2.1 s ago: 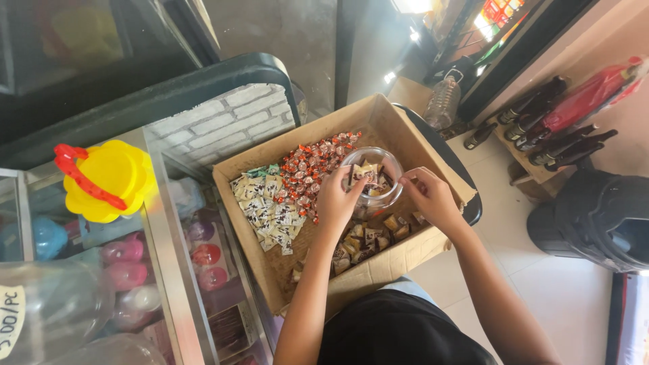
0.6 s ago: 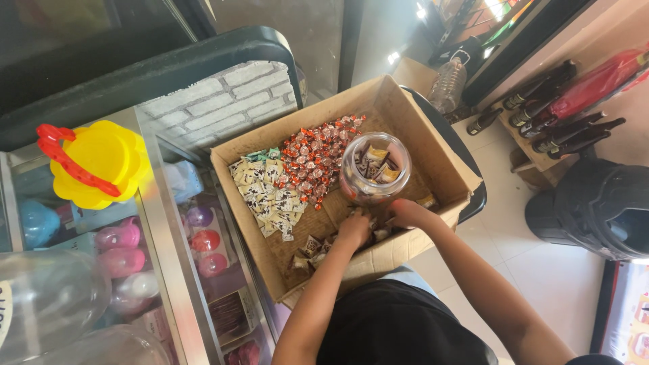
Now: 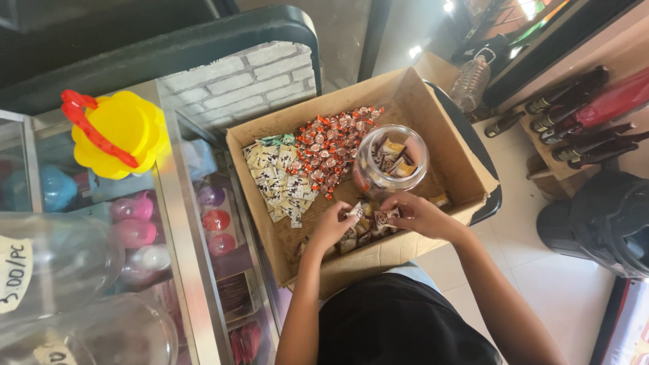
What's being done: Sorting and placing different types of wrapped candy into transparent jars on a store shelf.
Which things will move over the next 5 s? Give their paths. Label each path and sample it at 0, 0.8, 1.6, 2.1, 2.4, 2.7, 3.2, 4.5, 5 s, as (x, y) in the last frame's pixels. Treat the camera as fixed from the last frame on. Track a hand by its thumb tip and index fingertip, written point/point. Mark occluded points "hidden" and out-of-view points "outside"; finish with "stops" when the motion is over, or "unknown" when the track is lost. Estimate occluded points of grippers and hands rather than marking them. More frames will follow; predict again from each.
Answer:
brown and gold wrapped candy: (354, 211) (340, 193) (385, 149) hidden hidden hidden hidden hidden hidden
brown and gold wrapped candy: (385, 217) (397, 152) hidden hidden hidden hidden hidden hidden hidden
brown and gold wrapped candy: hidden hidden hidden (368, 209) (368, 209) (364, 209) (352, 202) (392, 171) hidden
left hand: (356, 219)/(351, 212) (340, 202)/(336, 195) (393, 148)/(385, 123) (355, 201)/(353, 195) (373, 215)/(355, 197) (366, 215)/(357, 212) (352, 211)/(348, 201) (391, 180)/(396, 176) (367, 227)/(368, 220)
right hand: (390, 222)/(383, 213) (404, 165)/(407, 145) (442, 177)/(438, 169) (416, 217)/(407, 198) (413, 222)/(410, 216) (408, 221)/(409, 207) (409, 205)/(388, 201) (421, 200)/(422, 190) (423, 217)/(418, 209)

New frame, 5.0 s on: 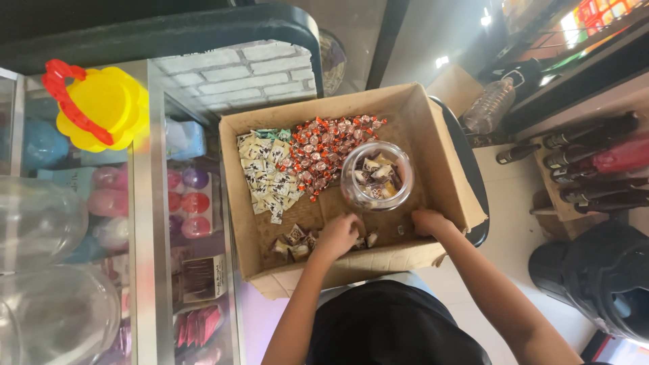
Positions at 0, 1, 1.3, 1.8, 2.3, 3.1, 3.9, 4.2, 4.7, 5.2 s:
brown and gold wrapped candy: hidden (403, 205) (405, 166) hidden hidden hidden hidden hidden hidden hidden
brown and gold wrapped candy: hidden (360, 231) (345, 221) (380, 176) hidden hidden hidden hidden hidden hidden
brown and gold wrapped candy: hidden hidden hidden hidden hidden (346, 226) (391, 177) hidden hidden hidden
brown and gold wrapped candy: hidden hidden hidden hidden hidden (340, 234) (331, 213) (335, 200) (388, 182) hidden
left hand: (356, 227)/(358, 220) (361, 235)/(360, 226) (344, 226)/(341, 216) (379, 185)/(378, 175) (341, 198)/(340, 191) (343, 243)/(344, 243) (330, 221)/(322, 215) (340, 210)/(330, 188) (388, 186)/(391, 169) (343, 188)/(341, 166)
right hand: (417, 226)/(415, 217) (409, 212)/(407, 200) (405, 174)/(411, 157) (432, 195)/(428, 188) (367, 239)/(359, 224) (345, 241)/(343, 225) (394, 177)/(404, 153) (408, 186)/(409, 172) (414, 199)/(411, 190) (366, 232)/(363, 226)

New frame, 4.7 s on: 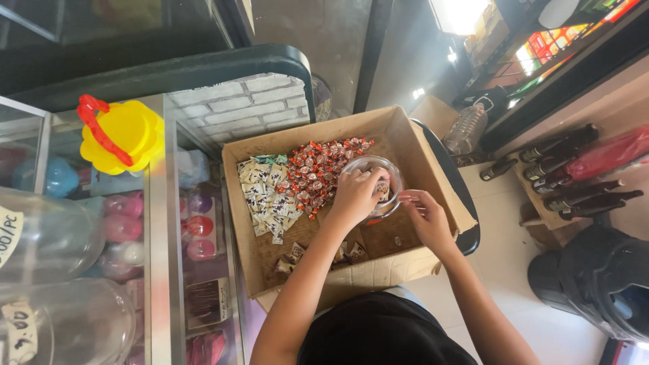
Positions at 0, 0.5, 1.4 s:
left hand: (382, 192)/(383, 176) (342, 196)/(338, 175) (325, 239)/(328, 231)
right hand: (406, 201)/(402, 195) (365, 239)/(362, 234) (341, 247)/(337, 245)

